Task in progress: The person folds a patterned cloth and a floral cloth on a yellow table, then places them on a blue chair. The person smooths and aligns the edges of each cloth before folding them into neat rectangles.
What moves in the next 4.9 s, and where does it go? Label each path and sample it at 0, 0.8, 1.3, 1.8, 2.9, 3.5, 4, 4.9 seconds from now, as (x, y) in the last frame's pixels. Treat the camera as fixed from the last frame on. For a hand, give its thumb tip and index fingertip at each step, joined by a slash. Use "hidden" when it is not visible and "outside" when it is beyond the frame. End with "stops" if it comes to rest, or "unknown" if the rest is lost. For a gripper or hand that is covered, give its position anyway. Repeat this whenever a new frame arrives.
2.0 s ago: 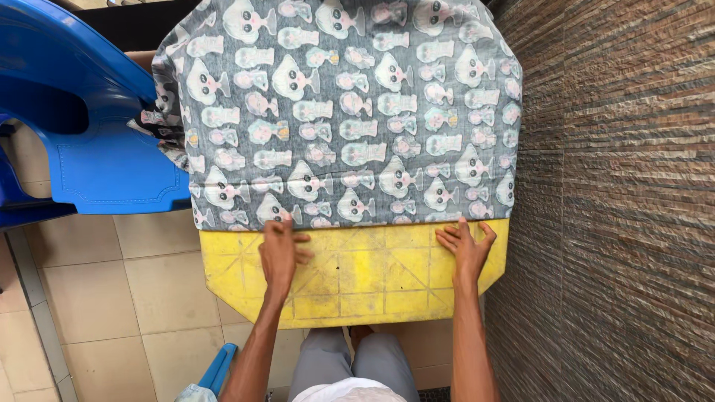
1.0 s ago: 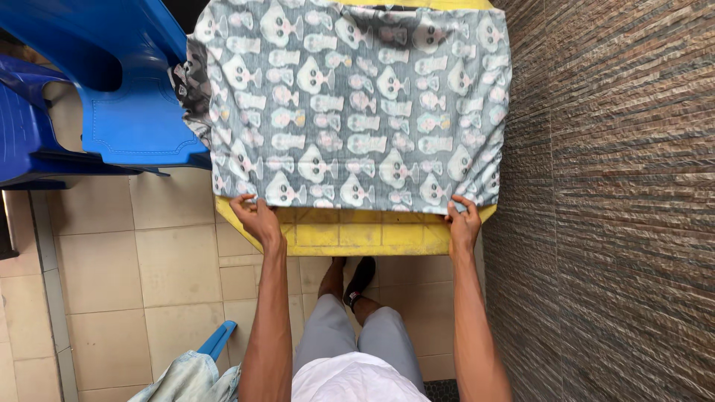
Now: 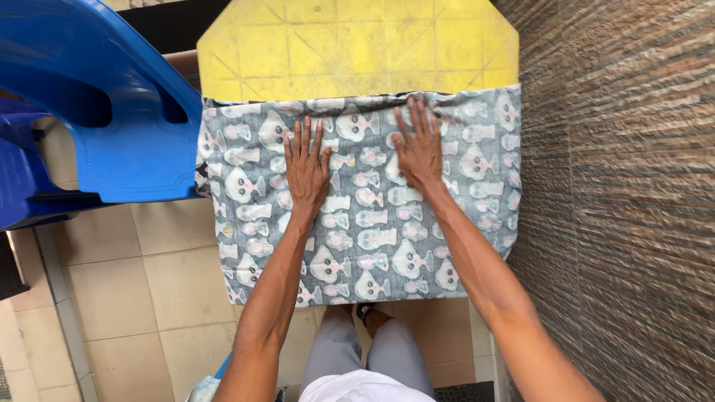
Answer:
black and grey patterned cloth: (363, 195) (354, 189) (347, 171) (330, 163) (378, 148) (350, 174) (327, 168) (351, 168)
left hand: (328, 148)/(319, 123) (244, 91)/(228, 104) (303, 80)/(290, 71) (444, 106)/(452, 79) outside (362, 104)/(368, 91) (457, 100)/(444, 99) (226, 67)/(223, 55)
right hand: (391, 133)/(394, 106) (452, 112)/(464, 114) (446, 113)/(461, 84) (474, 194)/(490, 182) (372, 302)/(365, 293) (439, 269)/(434, 271) (452, 243)/(446, 243) (304, 286)/(300, 278)

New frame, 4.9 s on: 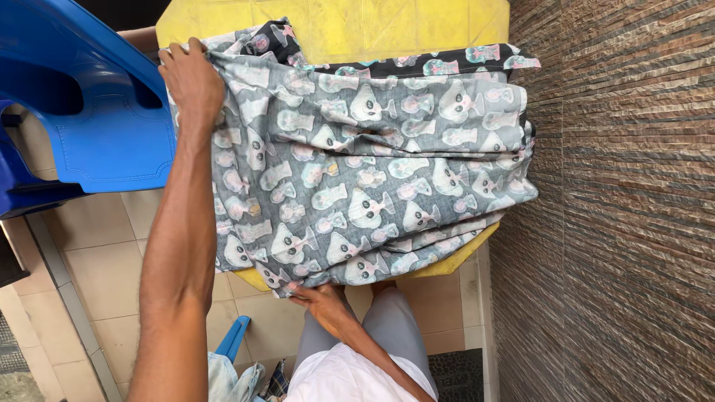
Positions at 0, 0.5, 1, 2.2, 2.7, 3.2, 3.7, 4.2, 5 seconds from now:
black and grey patterned cloth: (346, 162) (340, 159) (345, 155) (357, 163) (416, 168) (312, 167) (311, 173) (322, 163) (361, 157)
left hand: (208, 60)/(204, 46) (414, 117)/(415, 90) (415, 14)/(397, 10) (562, 115)/(582, 75) outside unknown
right hand: (302, 284)/(299, 274) (445, 237)/(463, 243) (450, 260)/(449, 259) (537, 259)/(530, 241) (648, 325)/(676, 280) (234, 314)/(236, 275) (418, 228)/(438, 212) (454, 232)/(458, 214) (447, 147)/(467, 125)

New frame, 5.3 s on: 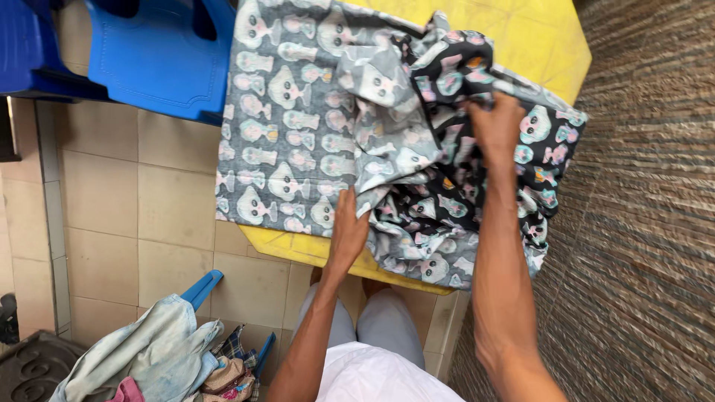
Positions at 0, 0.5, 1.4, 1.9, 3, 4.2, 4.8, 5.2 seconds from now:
black and grey patterned cloth: (385, 145) (333, 151) (359, 135) (395, 158) (386, 156) (397, 160) stops
left hand: (367, 202)/(359, 187) (159, 231)/(152, 217) (425, 262)/(441, 244) (529, 304)/(538, 285) (302, 232)/(294, 228) (315, 101)/(316, 120) (341, 166)/(344, 157) (286, 207)/(287, 201)

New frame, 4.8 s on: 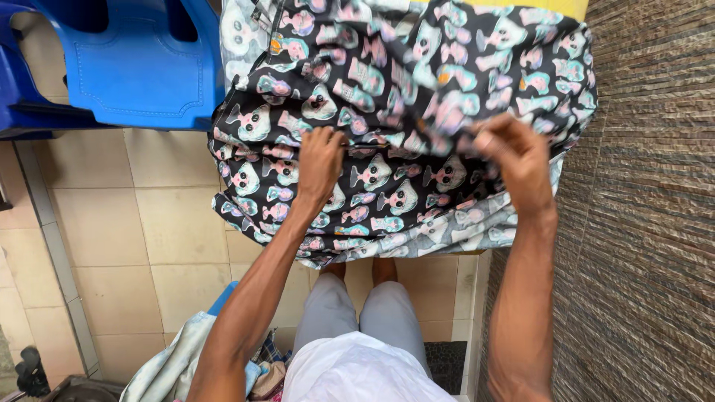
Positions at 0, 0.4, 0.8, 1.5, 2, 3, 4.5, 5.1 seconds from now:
black and grey patterned cloth: (397, 128) (399, 130) (394, 128) (381, 117) (381, 125) (382, 112) (379, 116) (394, 115)
left hand: (341, 145)/(343, 134) (292, 197)/(292, 191) (278, 102)/(273, 86) (292, 130)/(281, 118) (308, 178)/(292, 176) (221, 57)/(206, 34) (131, 110)/(144, 108) (184, 8)/outside
right hand: (480, 142)/(476, 137) (402, 263)/(397, 261) (468, 138)/(478, 90) (477, 127)/(481, 107) (483, 214)/(476, 201) outside (549, 123)/(540, 115) (518, 28)/outside

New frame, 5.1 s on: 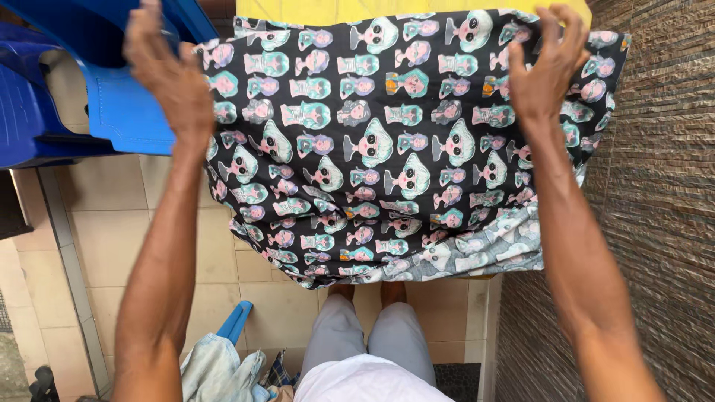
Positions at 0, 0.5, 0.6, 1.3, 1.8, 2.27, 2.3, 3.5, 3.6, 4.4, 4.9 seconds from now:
black and grey patterned cloth: (397, 145) (394, 145) (394, 143) (369, 145) (397, 150) (388, 140) (388, 139) (401, 140) (415, 146) (411, 179) (371, 150)
left hand: (190, 55)/(152, 12) (353, 120)/(352, 93) (379, 166)/(381, 148) (386, 279)/(378, 260) (262, 223)/(258, 212) (120, 115)/(126, 110) (123, 116)/(127, 107) (527, 199)/(539, 166) (556, 209)/(567, 174) (438, 158)/(458, 118) (309, 191)/(275, 171)
right hand: (518, 55)/(537, 19) (492, 103)/(500, 89) (494, 129)/(496, 125) (513, 243)/(514, 225) (644, 145)/(633, 132) (638, 121)/(631, 113) (635, 121)/(630, 111) (606, 165)/(614, 142) (643, 175)/(654, 153) (496, 139)/(506, 88) (336, 128)/(336, 103)

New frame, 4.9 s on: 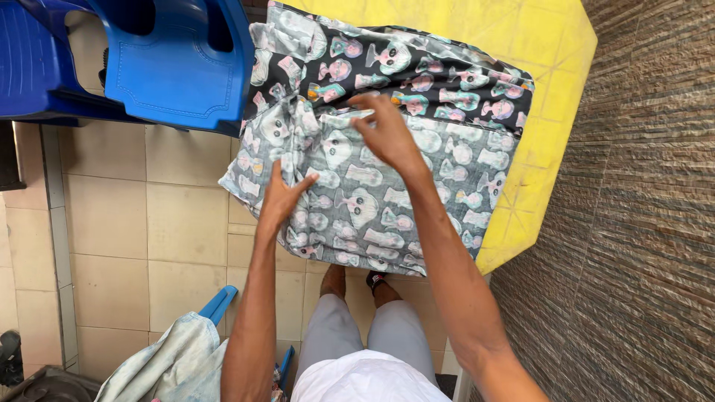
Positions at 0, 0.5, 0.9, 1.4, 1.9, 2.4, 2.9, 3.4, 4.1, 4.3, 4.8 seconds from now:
black and grey patterned cloth: (380, 145) (376, 140) (363, 141) (358, 142) (343, 135) (416, 165) (466, 178) (427, 153) (424, 157) (412, 162) (421, 156)
left hand: (315, 178)/(284, 156) (285, 190)/(286, 146) (250, 170)/(225, 142) (415, 200)/(422, 173) (472, 138)/(464, 107) (562, 150)/(576, 106) (589, 122)/(596, 91) (364, 102)/(366, 78) (404, 159)/(410, 132) (400, 175)/(405, 147) (427, 220)/(432, 194)
right hand: (350, 118)/(352, 95) (372, 58)/(385, 42) (333, 80)/(340, 38) (452, 188)/(480, 182) (431, 209)/(432, 205) (520, 233)/(520, 234) (522, 258)/(544, 222) (376, 207)/(371, 180) (453, 177)/(477, 160) (439, 157)/(462, 134) (462, 90)/(481, 64)

